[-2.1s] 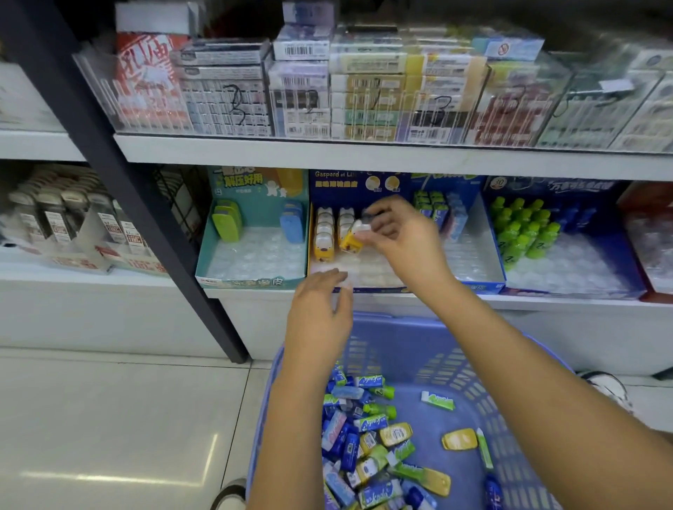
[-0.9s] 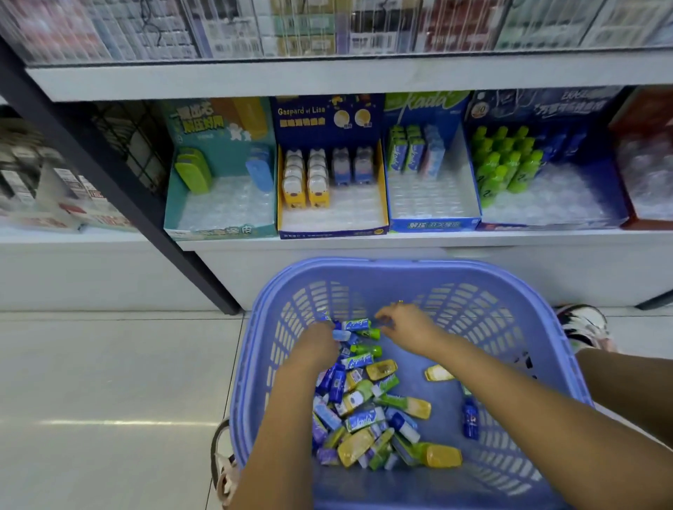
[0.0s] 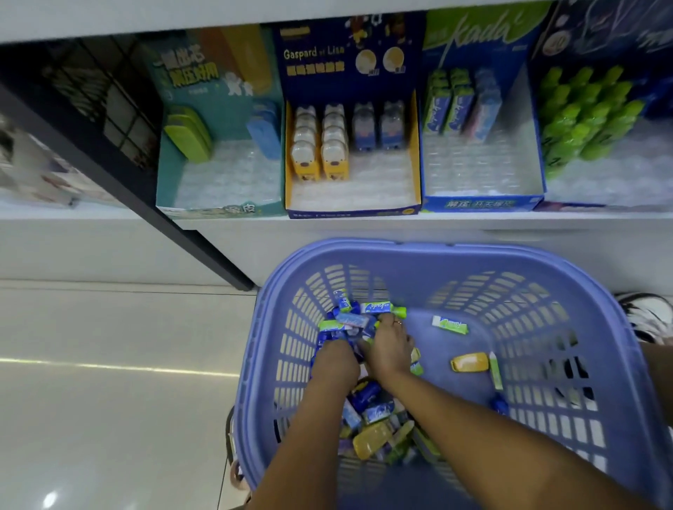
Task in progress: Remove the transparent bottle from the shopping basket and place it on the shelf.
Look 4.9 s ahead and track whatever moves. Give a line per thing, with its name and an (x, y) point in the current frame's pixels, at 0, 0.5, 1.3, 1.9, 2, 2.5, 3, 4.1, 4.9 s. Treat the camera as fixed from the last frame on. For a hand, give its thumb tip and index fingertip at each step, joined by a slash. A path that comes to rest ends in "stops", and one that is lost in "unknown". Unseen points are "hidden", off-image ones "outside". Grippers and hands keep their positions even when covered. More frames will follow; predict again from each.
transparent bottle with blue label: hidden hidden (417, 322) (451, 298) (456, 293) (432, 169) (366, 142) stops
transparent bottle with blue label: hidden hidden hidden hidden hidden (400, 275) (328, 227) (408, 125) (396, 143)
left hand: (345, 364)/(343, 357) (350, 350)/(353, 352) (362, 332)/(371, 312) (384, 336)/(381, 315) (382, 334)/(379, 318) (413, 263)/(407, 275) (343, 236)/(335, 240) (384, 228)/(372, 183) (377, 228)/(380, 223)
right hand: (360, 336)/(380, 322) (371, 333)/(376, 333) (416, 313)/(415, 316) (446, 295)/(432, 293) (451, 296)/(436, 291) (446, 167)/(456, 146) (370, 134)/(368, 120) (411, 123)/(411, 98) (390, 163)/(396, 135)

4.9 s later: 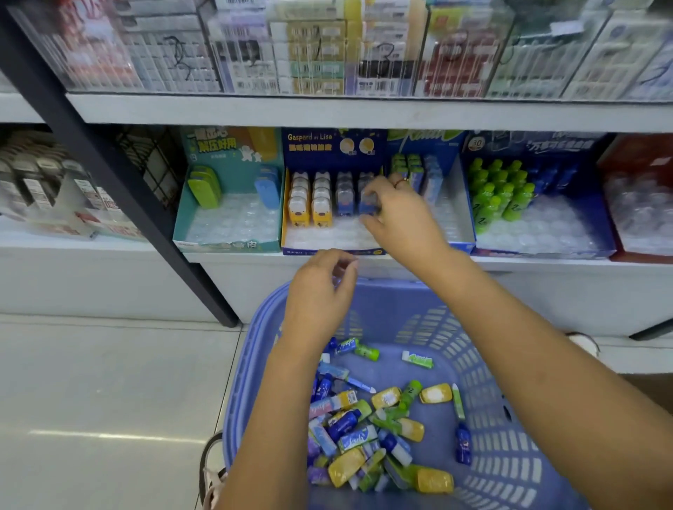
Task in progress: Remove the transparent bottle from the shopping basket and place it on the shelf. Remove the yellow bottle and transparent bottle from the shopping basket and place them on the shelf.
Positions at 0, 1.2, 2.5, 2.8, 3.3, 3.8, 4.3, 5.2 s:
yellow bottle with white cap: hidden (357, 399) (327, 211) (300, 223) stops
transparent bottle with blue label: hidden hidden (278, 259) (266, 252) (287, 251) (353, 208) (345, 212) (345, 211)
left hand: (353, 262)/(356, 259) (308, 410)/(314, 406) (265, 247)/(301, 249) (251, 245)/(274, 242) (284, 239)/(286, 242) (348, 262)/(338, 231) (345, 267)/(337, 236) (306, 453)/(313, 428)
right hand: (363, 215)/(368, 196) (366, 407)/(359, 393) (325, 217)/(320, 193) (304, 218)/(287, 200) (298, 215)/(292, 193) (357, 206)/(356, 191) (351, 211)/(346, 196) (342, 406)/(337, 387)

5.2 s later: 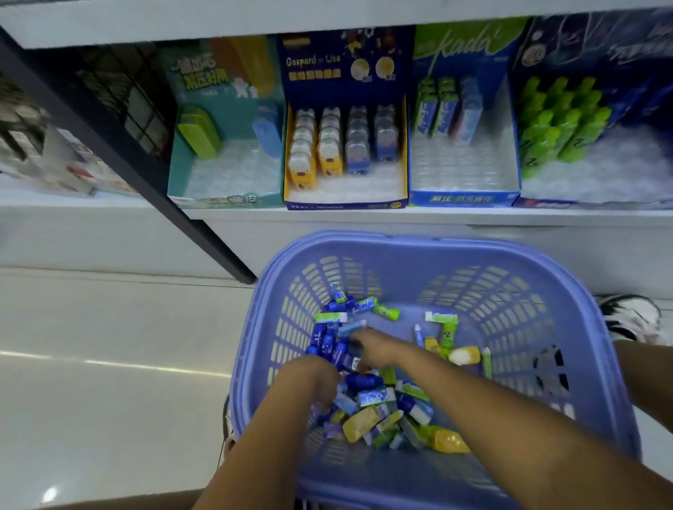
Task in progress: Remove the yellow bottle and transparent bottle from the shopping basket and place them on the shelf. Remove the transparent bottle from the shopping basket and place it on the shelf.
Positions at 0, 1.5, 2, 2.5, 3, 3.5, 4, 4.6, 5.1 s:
yellow bottle with white cap: (355, 364) (333, 154) (328, 169) stops
transparent bottle with blue label: hidden (319, 216) (322, 205) (379, 155) (391, 154) (388, 158) stops
left hand: (320, 409)/(330, 384) (300, 199)/(328, 210) (297, 203)/(316, 203) (369, 199)/(342, 160) (366, 226)/(351, 181) (364, 229)/(353, 186) (361, 221)/(363, 208) (335, 345)/(333, 328) (344, 353)/(337, 327)
right hand: (358, 365)/(354, 346) (340, 145)/(339, 125) (327, 163)/(323, 150) (374, 146)/(373, 125) (392, 148)/(385, 133) (396, 146)/(391, 134) (387, 148)/(383, 126) (368, 327)/(351, 318) (377, 342)/(353, 320)

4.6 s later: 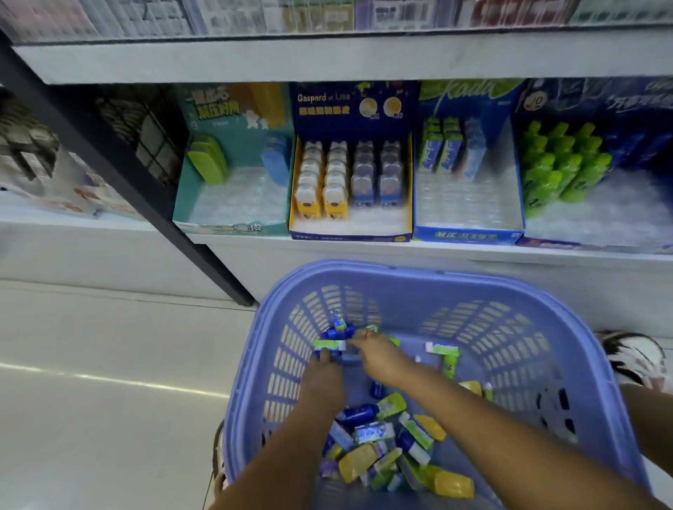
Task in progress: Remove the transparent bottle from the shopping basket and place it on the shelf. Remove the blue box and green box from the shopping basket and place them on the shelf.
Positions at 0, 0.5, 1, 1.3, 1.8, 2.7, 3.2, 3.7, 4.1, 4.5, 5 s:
transparent bottle with blue label: hidden hidden hidden (371, 359) (381, 289) (390, 200) stops
transparent bottle with blue label: hidden hidden hidden (358, 370) (359, 314) (345, 242) (355, 191) (361, 202) stops
blue and green Kada box: (338, 321) (338, 321) (338, 321) (338, 321) (338, 321) (338, 321) (338, 321) (338, 321) (338, 321) (338, 324) (362, 343)
left hand: (333, 374)/(331, 356) (342, 383)/(336, 355) (356, 371)/(347, 340) (359, 378)/(350, 359) (362, 316)/(359, 314) (343, 247)/(342, 238) (343, 230)/(332, 201) (348, 261)/(339, 218) (279, 290)/(274, 268) (282, 292)/(282, 277) (317, 284)/(325, 274)
right hand: (367, 357)/(350, 346) (376, 372)/(352, 348) (369, 367)/(361, 336) (376, 367)/(373, 345) (389, 288)/(374, 280) (394, 191)/(389, 173) (365, 188)/(356, 169) (367, 193)/(362, 176) (329, 329)/(333, 338) (336, 321)/(339, 319) (368, 349)/(364, 345)

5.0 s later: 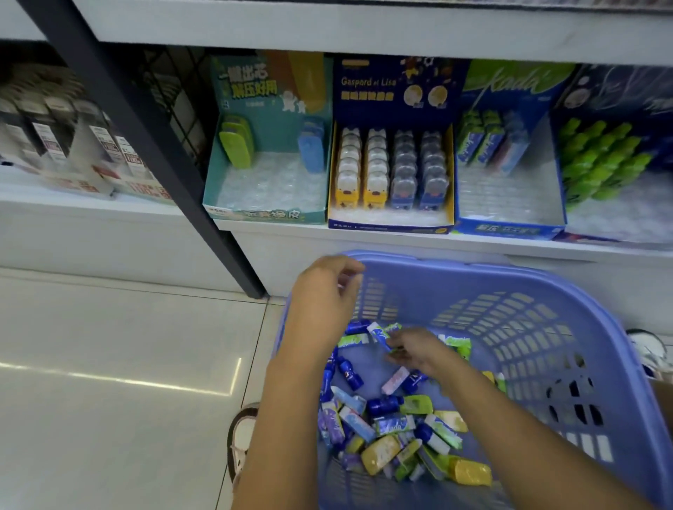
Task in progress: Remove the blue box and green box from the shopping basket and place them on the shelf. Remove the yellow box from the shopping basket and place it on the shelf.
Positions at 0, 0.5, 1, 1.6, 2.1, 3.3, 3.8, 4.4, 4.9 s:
blue and green Kada box: (380, 336) (416, 339) (431, 334) (527, 206) (476, 141) (471, 153) stops
green and white Kada box: (353, 340) (363, 337) (369, 342) (445, 261) (442, 242) (498, 147) (491, 155) stops
flat yellow rounded box: (487, 378) (487, 378) (487, 378) (487, 378) (487, 378) (487, 378) (487, 378) (487, 378) (469, 381)
left hand: (352, 274)/(360, 265) (355, 349)/(357, 333) (363, 350)/(361, 342) (448, 250)/(458, 261) (459, 242)/(439, 260) (507, 248)/(500, 194) (503, 252)/(500, 197) (420, 379)/(419, 370) (421, 381)/(427, 375)
right hand: (387, 343)/(385, 338) (426, 345)/(420, 336) (436, 332)/(426, 327) (544, 200)/(551, 187) (487, 132)/(489, 118) (506, 133)/(505, 123) (499, 147)/(500, 139) (503, 363)/(508, 372) (470, 376)/(470, 363)

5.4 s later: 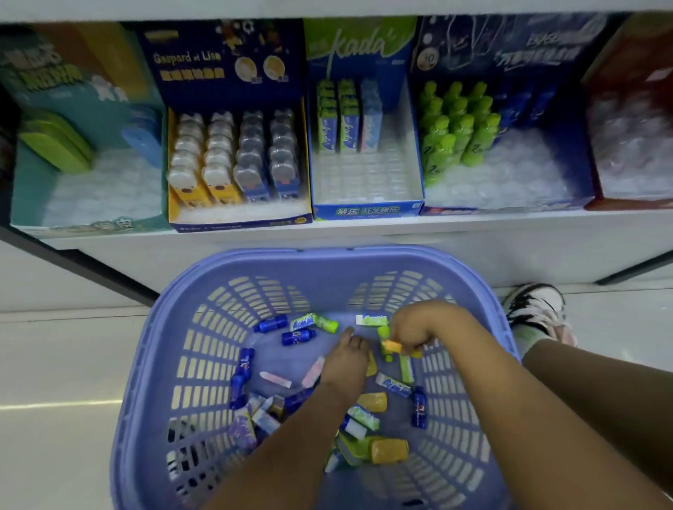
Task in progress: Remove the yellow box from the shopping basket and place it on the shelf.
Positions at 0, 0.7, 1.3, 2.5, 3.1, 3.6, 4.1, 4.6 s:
flat yellow rounded box: (400, 348) (311, 258) (88, 121) (117, 140) hidden hidden hidden hidden
flat yellow rounded box: (370, 364) (283, 302) (17, 242) (37, 214) outside (93, 145) (99, 146) (89, 150)
left hand: (360, 363)/(360, 340) (281, 285)/(313, 298) (61, 227)/(68, 218) (68, 211)/(71, 201) (58, 186)/(4, 160) (144, 211)/(135, 188) (139, 209)/(127, 181) (135, 222)/(138, 203)
right hand: (405, 348)/(414, 348) (331, 247)/(312, 249) (83, 115)/(71, 73) (117, 111)/(127, 110) (44, 185)/outside (111, 139)/(102, 117) (111, 130)/(108, 110) (135, 151)/(103, 102)

